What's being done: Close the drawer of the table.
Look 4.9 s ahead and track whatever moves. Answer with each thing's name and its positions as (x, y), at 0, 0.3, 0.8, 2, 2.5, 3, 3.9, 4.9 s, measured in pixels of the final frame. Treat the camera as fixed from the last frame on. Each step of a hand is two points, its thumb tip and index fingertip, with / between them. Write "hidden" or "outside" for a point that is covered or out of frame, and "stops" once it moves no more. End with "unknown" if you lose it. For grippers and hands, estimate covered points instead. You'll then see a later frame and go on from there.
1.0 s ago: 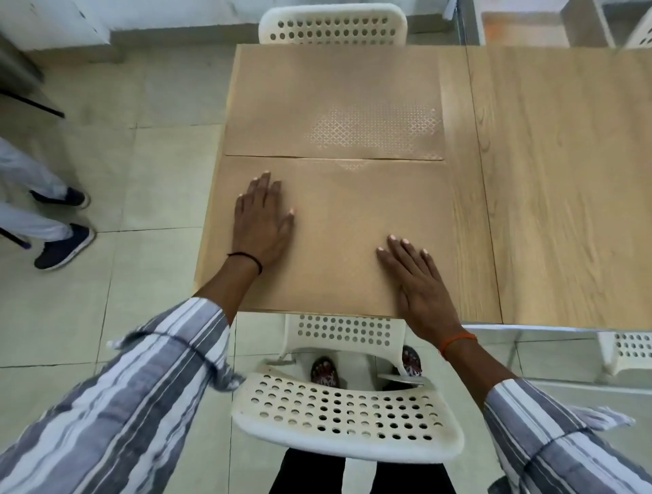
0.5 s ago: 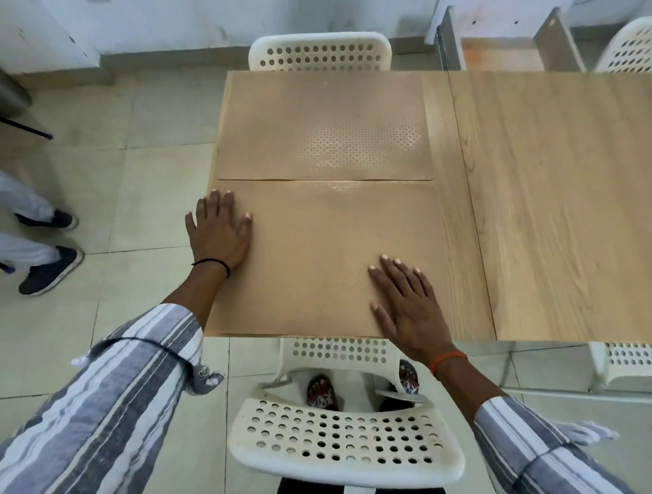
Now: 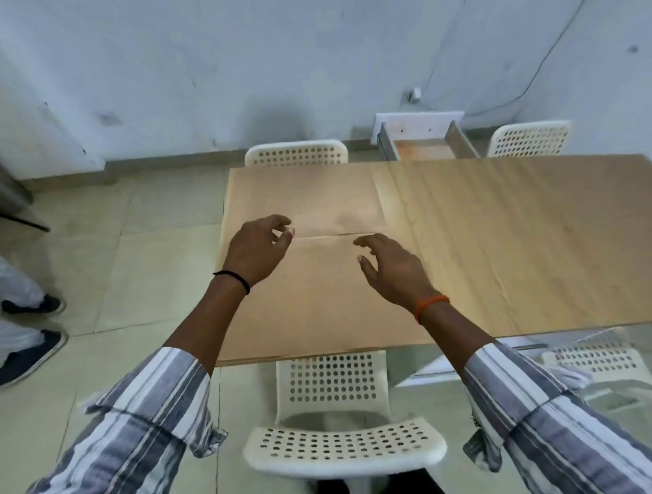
left hand: (291, 228)/(290, 223) (319, 202)/(319, 196) (289, 226)/(289, 205) outside outside outside outside (451, 62)/(457, 68)
right hand: (360, 256)/(357, 240) (400, 224)/(392, 201) (479, 233)/(477, 174) (20, 10)/outside outside outside outside (434, 79)/(444, 84)

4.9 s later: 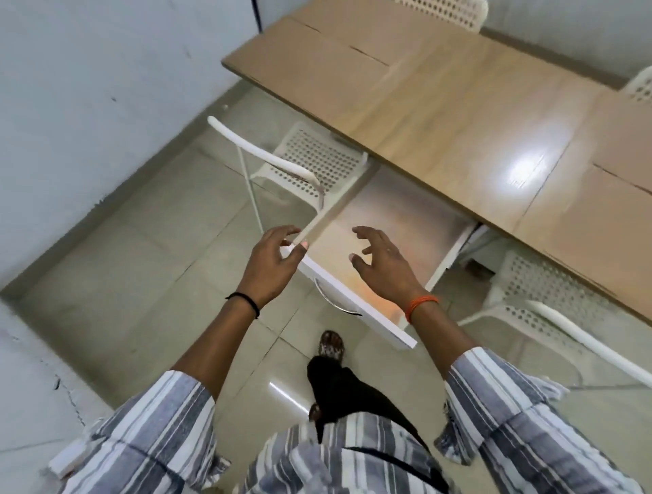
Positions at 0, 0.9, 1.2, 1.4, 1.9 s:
white drawer with metal handle: (379, 247) (375, 246) (387, 231) (398, 221) (410, 202)
left hand: (306, 242)/(302, 230) (299, 238)/(308, 251) (316, 211)/(327, 230) (334, 184)/(340, 207) (369, 139)/(375, 159)
right hand: (352, 255)/(354, 230) (381, 308)/(373, 314) (416, 285)/(401, 291) (443, 256)/(423, 268) (490, 208)/(464, 220)

